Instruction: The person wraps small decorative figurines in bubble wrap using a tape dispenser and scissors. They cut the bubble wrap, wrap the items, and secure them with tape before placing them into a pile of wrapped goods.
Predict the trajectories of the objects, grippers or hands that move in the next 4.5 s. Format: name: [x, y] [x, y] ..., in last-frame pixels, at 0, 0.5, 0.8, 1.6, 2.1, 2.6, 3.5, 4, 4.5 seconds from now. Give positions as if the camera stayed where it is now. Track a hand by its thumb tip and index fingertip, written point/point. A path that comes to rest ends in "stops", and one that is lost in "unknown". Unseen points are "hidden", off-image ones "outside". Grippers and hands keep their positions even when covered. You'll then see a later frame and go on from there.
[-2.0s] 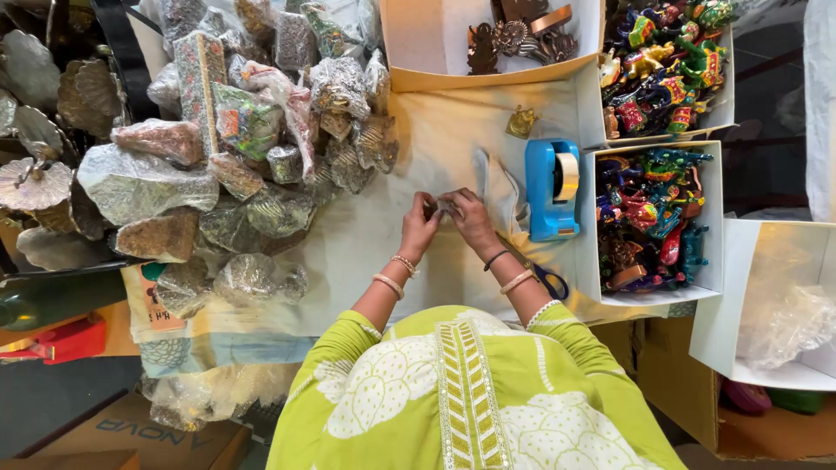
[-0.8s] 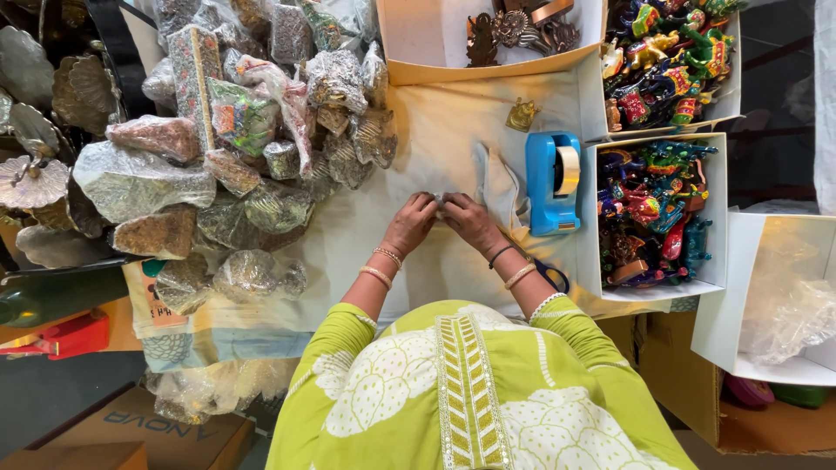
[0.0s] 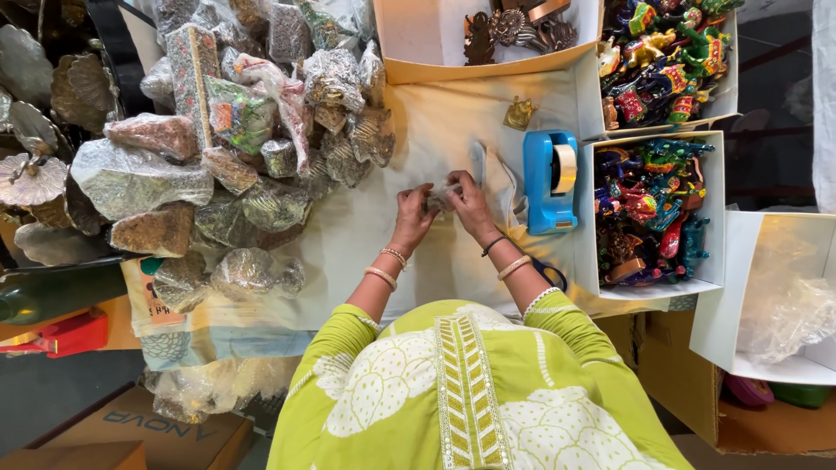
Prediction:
small round figurine in bubble wrap: [436, 198] [439, 201] [443, 202] [445, 202] [458, 217] [459, 223] [451, 222] [454, 218] [431, 210]
blue-handled scissors: [537, 266] [537, 266] [517, 250] [512, 271] [498, 254] [496, 258] [497, 264] [504, 257] [506, 230]
left hand: [435, 213]/[431, 184] [440, 211]/[434, 182] [445, 212]/[439, 189] [447, 212]/[453, 197] [457, 228]/[467, 216] [458, 233]/[470, 221] [452, 226]/[464, 216] [453, 224]/[465, 214] [439, 216]/[438, 205]
right hand: [447, 192]/[448, 179] [466, 183]/[466, 184] [509, 247]/[518, 248] [512, 307]/[520, 280] [487, 282]/[501, 256] [485, 279]/[497, 267] [486, 283]/[500, 273] [489, 275]/[504, 261] [523, 256]/[524, 229]

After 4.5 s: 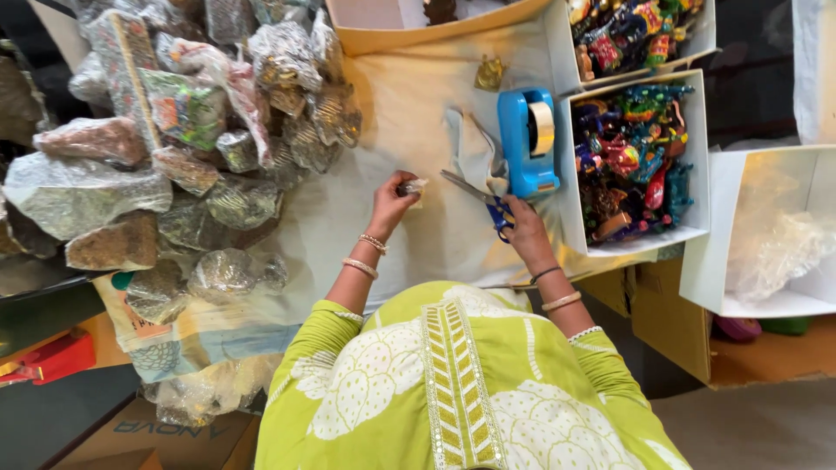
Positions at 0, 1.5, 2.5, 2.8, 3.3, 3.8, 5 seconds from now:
small round figurine in bubble wrap: [410, 188] [410, 196] [413, 198] [414, 196] [417, 194] [410, 157] [411, 151]
left hand: [418, 193]/[417, 182] [402, 199]/[402, 197] [408, 218]/[411, 202] [411, 219]/[408, 199] [407, 213]/[413, 200] [403, 174]/[407, 162] [399, 180]/[405, 151]
right hand: [508, 225]/[506, 198] [414, 206]/[410, 191] [429, 209]/[419, 203] [428, 207]/[419, 202] [425, 209]/[416, 200] [417, 171]/[413, 152] [433, 199]/[426, 168]

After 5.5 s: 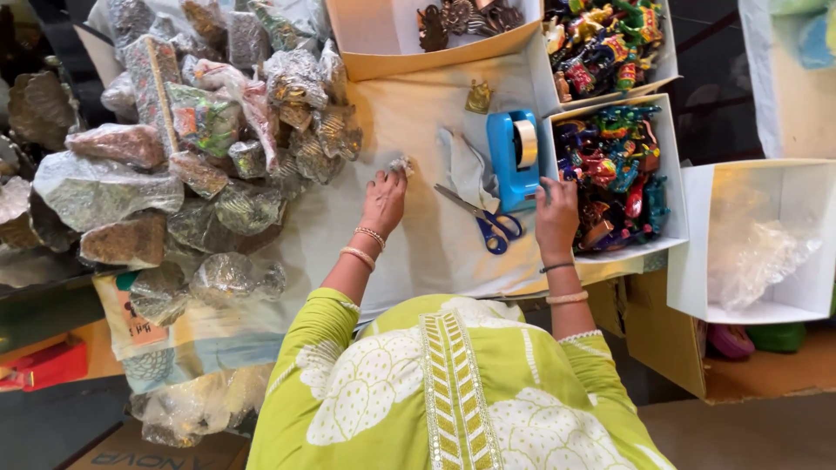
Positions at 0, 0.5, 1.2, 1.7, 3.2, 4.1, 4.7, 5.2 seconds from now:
strip of clear tape: hidden [537, 180] [535, 207] [535, 208] [527, 227] hidden hidden hidden
left hand: [395, 192]/[399, 166] [397, 196]/[401, 172] [398, 203]/[402, 172] [400, 203]/[402, 171] [401, 208]/[399, 170] [398, 211]/[396, 172] [398, 213]/[395, 173] [386, 201]/[392, 168]
right hand: [540, 186]/[544, 179] [542, 190]/[546, 195] [535, 208]/[536, 207] [538, 208]/[538, 207] [515, 221]/[520, 221] [400, 162]/[405, 160] [399, 169]/[406, 156] [399, 167]/[413, 158]

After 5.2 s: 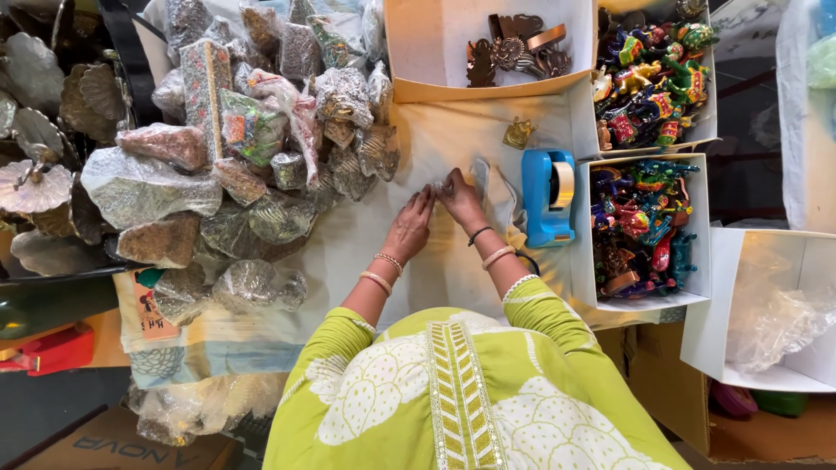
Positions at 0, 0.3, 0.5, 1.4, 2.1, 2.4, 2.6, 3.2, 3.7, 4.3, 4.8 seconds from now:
small round figurine in bubble wrap: [438, 189] [438, 192] [438, 193] [434, 191] [423, 189] [415, 193] [404, 204] [208, 160] [194, 144] [180, 128] [180, 128]
left hand: [420, 221]/[431, 190] [419, 226]/[430, 193] [422, 222]/[431, 195] [417, 223]/[431, 198] [407, 186]/[422, 182] [407, 201]/[419, 188] [400, 210]/[409, 196] [230, 165]/[216, 147] [174, 110]/[172, 95] [277, 181]/[282, 168] [159, 113]/[145, 102]
right hand: [434, 189]/[449, 181] [441, 198]/[446, 188] [441, 197]/[446, 187] [439, 197]/[450, 188] [456, 217]/[459, 208] [454, 255]/[451, 237] [458, 244]/[462, 224] [458, 239]/[464, 223] [460, 245]/[466, 228] [468, 235]/[480, 218] [470, 236]/[482, 219]

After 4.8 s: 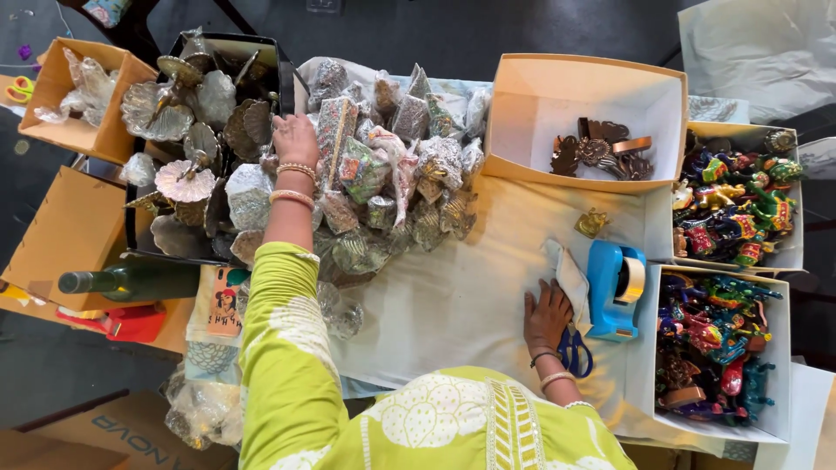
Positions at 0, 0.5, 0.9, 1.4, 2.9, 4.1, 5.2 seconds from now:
left hand: [304, 136]/[297, 126] [310, 140]/[303, 132] [305, 137]/[304, 122] [316, 148]/[317, 139] [470, 297]/[477, 270] [330, 422]/[313, 414] [315, 446]/[282, 454]
right hand: [527, 292]/[542, 279] [529, 292]/[543, 279] [529, 289]/[543, 276] [530, 290]/[544, 276] [547, 285]/[567, 273] [542, 265]/[560, 255] [556, 262]/[566, 246]

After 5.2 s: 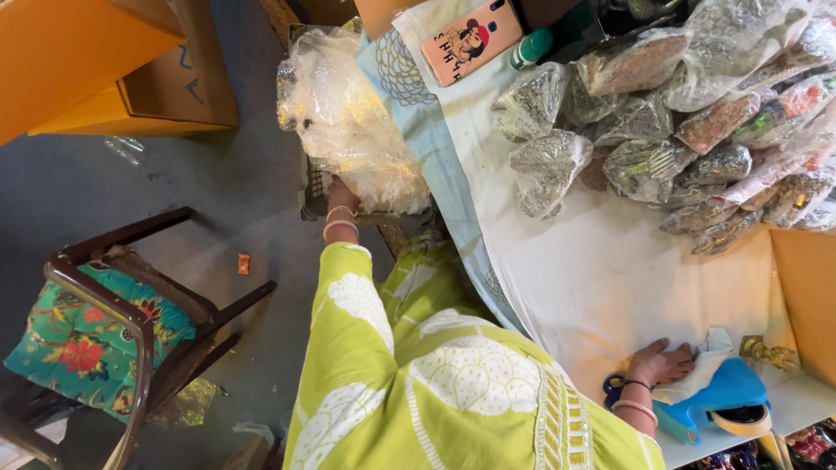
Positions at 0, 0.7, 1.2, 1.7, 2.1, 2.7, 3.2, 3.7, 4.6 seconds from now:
piece of bubble wrap: hidden [332, 176] [329, 173] [503, 198] [672, 275] [700, 360] [708, 369] [725, 369] [722, 357]
left hand: [357, 197]/[331, 171] [313, 175]/[313, 180] [301, 167]/[310, 159] [472, 164]/[484, 174] [652, 250]/[667, 249] [682, 326]/[682, 322] [710, 351]/[727, 342] [701, 336]/[721, 342] [685, 368]/[715, 385]
right hand: [665, 339]/[689, 344] [664, 339]/[686, 347] [669, 338]/[691, 344] [663, 317]/[688, 315] [646, 306]/[669, 293] [746, 416]/[733, 404] [703, 382]/[731, 380] [730, 395]/[765, 386] [695, 367]/[710, 359]

